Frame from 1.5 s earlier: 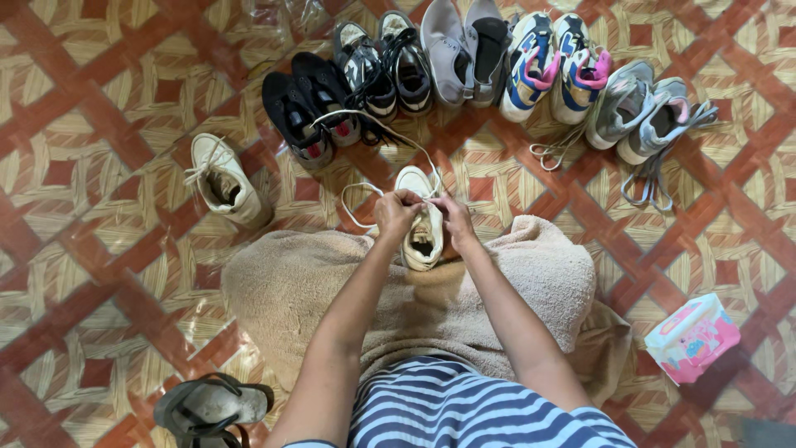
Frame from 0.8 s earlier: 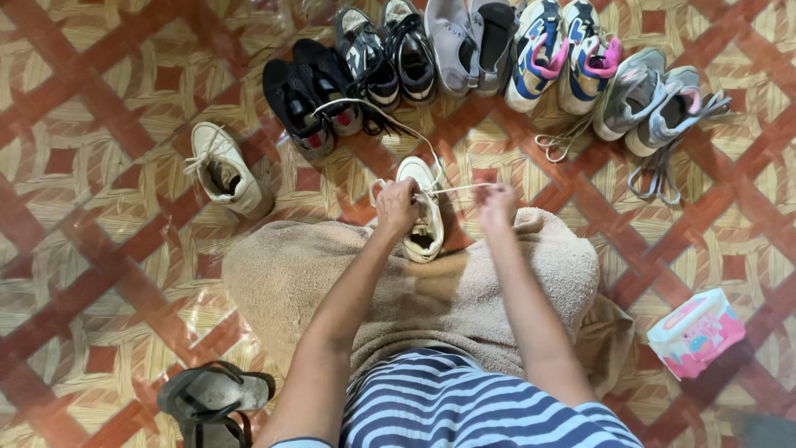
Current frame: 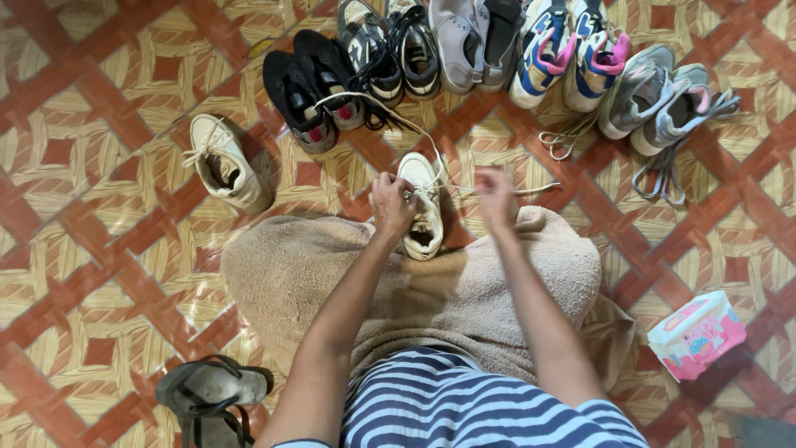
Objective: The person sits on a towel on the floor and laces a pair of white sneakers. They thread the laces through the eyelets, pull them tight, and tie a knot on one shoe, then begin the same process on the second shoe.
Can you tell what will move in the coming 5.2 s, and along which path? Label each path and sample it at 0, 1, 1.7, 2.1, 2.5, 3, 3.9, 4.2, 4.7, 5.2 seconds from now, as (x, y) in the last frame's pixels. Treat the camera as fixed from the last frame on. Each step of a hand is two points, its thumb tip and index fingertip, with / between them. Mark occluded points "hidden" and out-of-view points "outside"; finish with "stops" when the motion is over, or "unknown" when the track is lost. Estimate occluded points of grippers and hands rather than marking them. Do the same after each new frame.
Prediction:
white shoelace: (445, 188) (441, 194) (451, 175) (469, 176) (477, 179) (474, 187) (468, 197) (469, 196) (465, 197) (414, 198)
left hand: (417, 199)/(410, 192) (415, 201)/(405, 197) (410, 202)/(405, 194) (411, 203)/(405, 195) (409, 204)/(405, 196) (408, 203)/(405, 196) (399, 201)/(399, 197) (398, 202)/(399, 198) (402, 195)/(407, 198) (383, 196)/(385, 197)
right hand: (480, 186)/(480, 174) (464, 192)/(468, 191) (497, 140)/(496, 145) (590, 128)/(578, 135) (665, 127)/(652, 130) (688, 123)/(676, 123) (414, 200)/(416, 198) (416, 200)/(417, 199) (413, 200)/(416, 197) (426, 205)/(430, 190)

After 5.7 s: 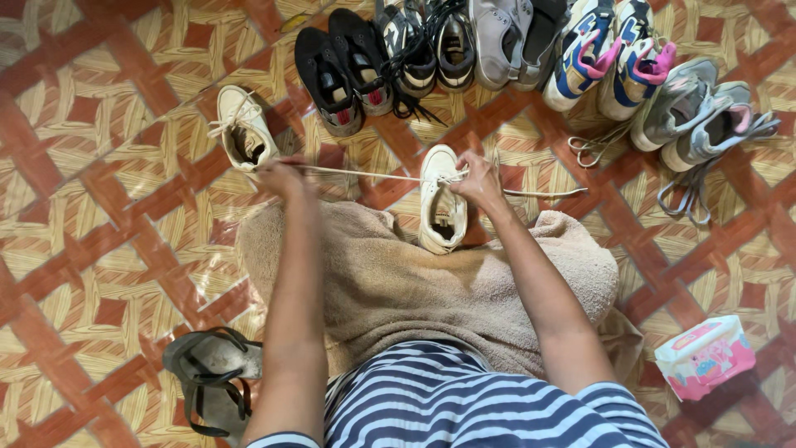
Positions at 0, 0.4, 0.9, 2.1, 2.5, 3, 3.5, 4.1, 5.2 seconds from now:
white shoelace: (420, 179) (413, 177) (416, 180) (455, 186) (460, 183) (466, 188) (471, 194) (461, 190) (473, 175)
left hand: (274, 163)/(280, 160) (196, 152)/(203, 152) (170, 156)/(168, 157) (446, 192)/(445, 189) (448, 191)/(447, 189) (441, 191)/(443, 184) (445, 193)/(446, 178) (444, 196)/(428, 182) (427, 190)/(423, 184)
right hand: (455, 186)/(460, 168) (445, 189)/(448, 170) (444, 188)/(447, 176) (462, 195)/(459, 190) (464, 189)/(457, 189) (557, 193)/(555, 187) (627, 218)/(630, 216) (562, 196)/(565, 189) (610, 113)/(594, 127)

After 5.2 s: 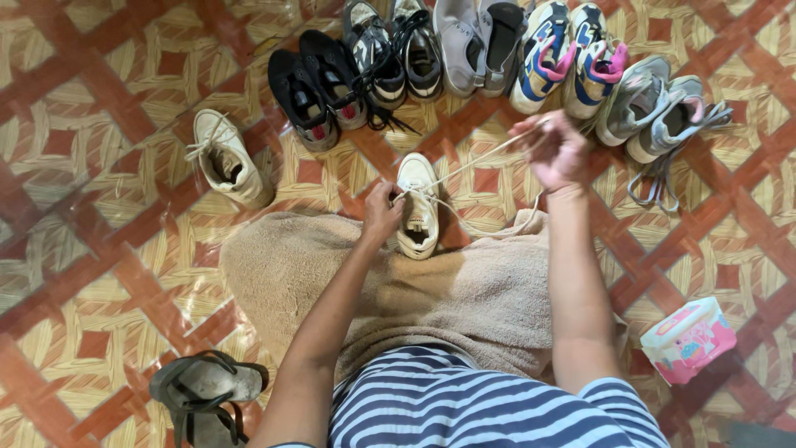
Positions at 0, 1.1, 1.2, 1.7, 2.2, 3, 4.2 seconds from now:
white shoelace: (443, 180) (414, 194) (405, 194) (403, 194) (407, 198) (390, 198) (432, 200)
left hand: (402, 199)/(398, 194) (396, 197)/(396, 190) (394, 198)/(395, 190) (394, 198)/(394, 192) (398, 196)/(399, 196) (223, 187)/(226, 187) (424, 203)/(425, 197)
right hand: (562, 112)/(549, 127) (424, 186)/(423, 184) (412, 197)/(412, 194) (406, 196)/(410, 195) (408, 201)/(410, 195) (424, 209)/(423, 186) (443, 204)/(439, 201)

